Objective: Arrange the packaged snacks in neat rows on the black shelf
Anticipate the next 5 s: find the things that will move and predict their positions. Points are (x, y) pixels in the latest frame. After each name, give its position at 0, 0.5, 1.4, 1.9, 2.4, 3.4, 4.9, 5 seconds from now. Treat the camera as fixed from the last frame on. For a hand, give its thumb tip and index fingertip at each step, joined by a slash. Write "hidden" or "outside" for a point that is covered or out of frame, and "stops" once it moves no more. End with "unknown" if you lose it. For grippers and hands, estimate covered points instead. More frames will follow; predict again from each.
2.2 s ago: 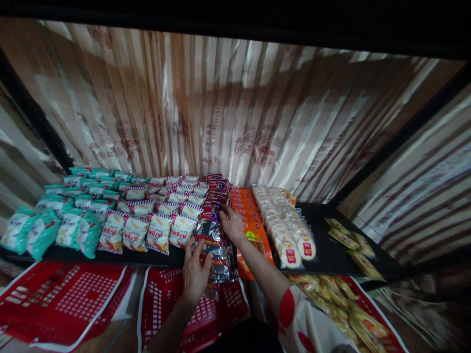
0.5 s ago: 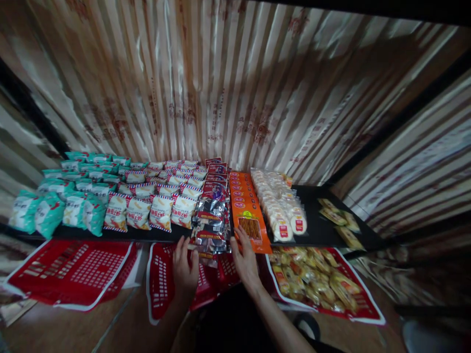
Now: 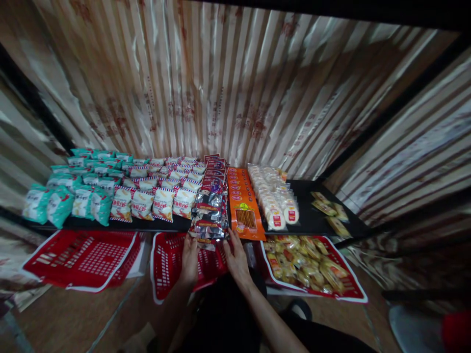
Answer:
left hand: (193, 237)/(192, 229) (193, 238)/(187, 229) (222, 240)/(225, 229) (252, 263)/(253, 251) (293, 292)/(295, 279) (360, 317)/(355, 305) (341, 281)/(318, 260) (349, 273)/(328, 250)
right hand: (226, 241)/(229, 230) (225, 241)/(228, 230) (236, 251)/(232, 242) (251, 260)/(245, 248) (291, 280)/(279, 271) (333, 296)/(324, 290) (370, 267)/(365, 266) (372, 261)/(367, 260)

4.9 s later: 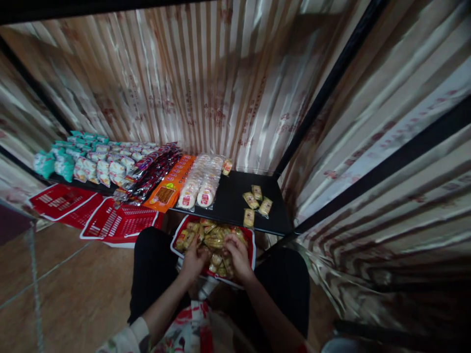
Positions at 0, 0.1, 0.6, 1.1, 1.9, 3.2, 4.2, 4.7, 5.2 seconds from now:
small yellow snack packet: (214, 238) (216, 238) (222, 232) (226, 227) (234, 184) (228, 171) stops
left hand: (203, 253)/(200, 235) (210, 247)/(208, 228) (219, 236)/(219, 230) (223, 235)/(225, 230) (236, 190)/(237, 187) unknown
right hand: (225, 244)/(225, 245) (227, 239)/(227, 238) (232, 225)/(232, 223) (227, 236)/(227, 232) (236, 185)/(235, 183) (229, 171)/(229, 170) (228, 173)/(231, 170) (232, 184)/(230, 181) (212, 234)/(206, 231)

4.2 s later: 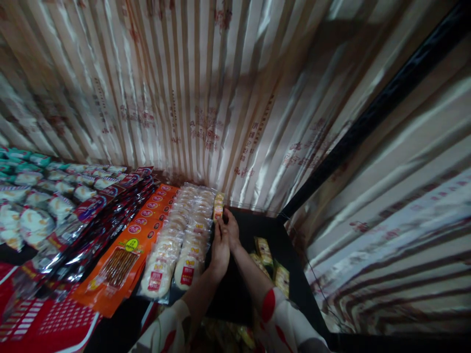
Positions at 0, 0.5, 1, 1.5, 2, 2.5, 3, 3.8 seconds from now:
small yellow snack packet: hidden hidden hidden hidden outside outside (232, 314) (220, 225)
left hand: (224, 229)/(218, 220) (228, 272)/(223, 254) outside outside/(185, 343) outside outside (224, 327)/(221, 312) (222, 258)/(222, 233)
right hand: (219, 217)/(222, 210) (226, 246)/(223, 236) outside/(182, 346) outside/(185, 341) outside (233, 352)/(225, 345) (230, 316)/(233, 304) (224, 231)/(222, 220)

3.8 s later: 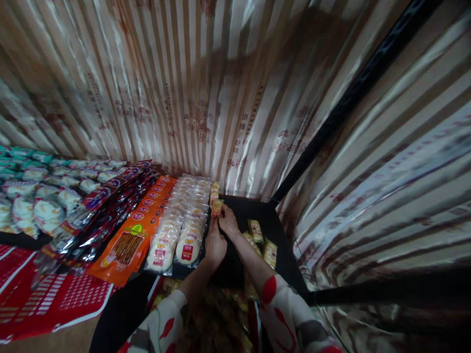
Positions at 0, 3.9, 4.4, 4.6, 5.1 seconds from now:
right hand: (220, 215)/(218, 206) (181, 320)/(173, 318) (193, 301)/(191, 290) (194, 288)/(194, 286) (196, 304)/(193, 301)

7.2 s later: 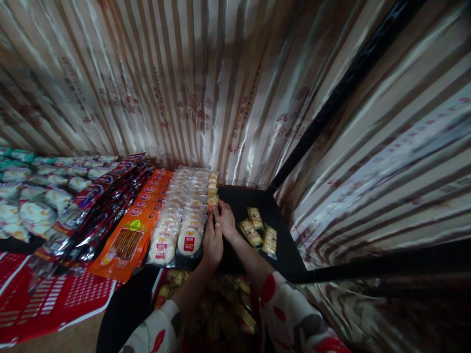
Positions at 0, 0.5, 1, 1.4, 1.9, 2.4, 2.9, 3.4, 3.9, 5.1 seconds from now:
small yellow snack packet: hidden hidden hidden hidden hidden (197, 286) (214, 245) (214, 213) (212, 209) (210, 209)
left hand: (216, 224)/(213, 214) (215, 222)/(212, 213) (223, 250)/(224, 243) (176, 314)/(181, 302) (168, 319)/(175, 302) (192, 303)/(193, 280) (213, 280)/(211, 256) (219, 236)/(217, 224) (216, 231)/(213, 219) (199, 302)/(205, 288)
right hand: (215, 208)/(214, 202) (213, 208)/(213, 198) (221, 224)/(221, 214) (195, 296)/(189, 288) (184, 315)/(174, 300) (201, 308)/(200, 295) (219, 259)/(218, 254) (217, 221)/(217, 217) (215, 216)/(216, 206) (204, 270)/(198, 261)

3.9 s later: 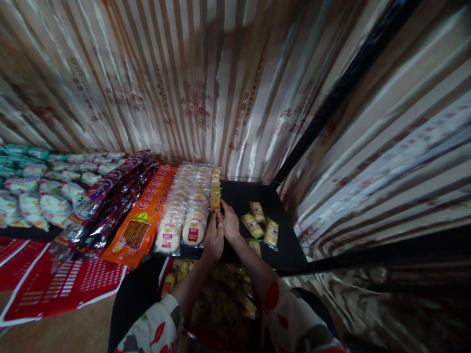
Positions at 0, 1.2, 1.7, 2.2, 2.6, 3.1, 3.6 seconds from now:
small yellow snack packet: hidden hidden hidden (200, 297) (211, 273) (223, 235) (216, 214)
left hand: (219, 223)/(216, 212) (202, 286)/(209, 275) (176, 305)/(182, 295) (196, 305)/(198, 288) (209, 284)/(207, 272) (216, 262)/(215, 242) (218, 246)/(217, 226)
right hand: (218, 210)/(219, 200) (207, 258)/(202, 250) (186, 300)/(182, 298) (208, 303)/(196, 296) (215, 284)/(215, 267) (226, 237)/(228, 222) (218, 217)/(218, 207)

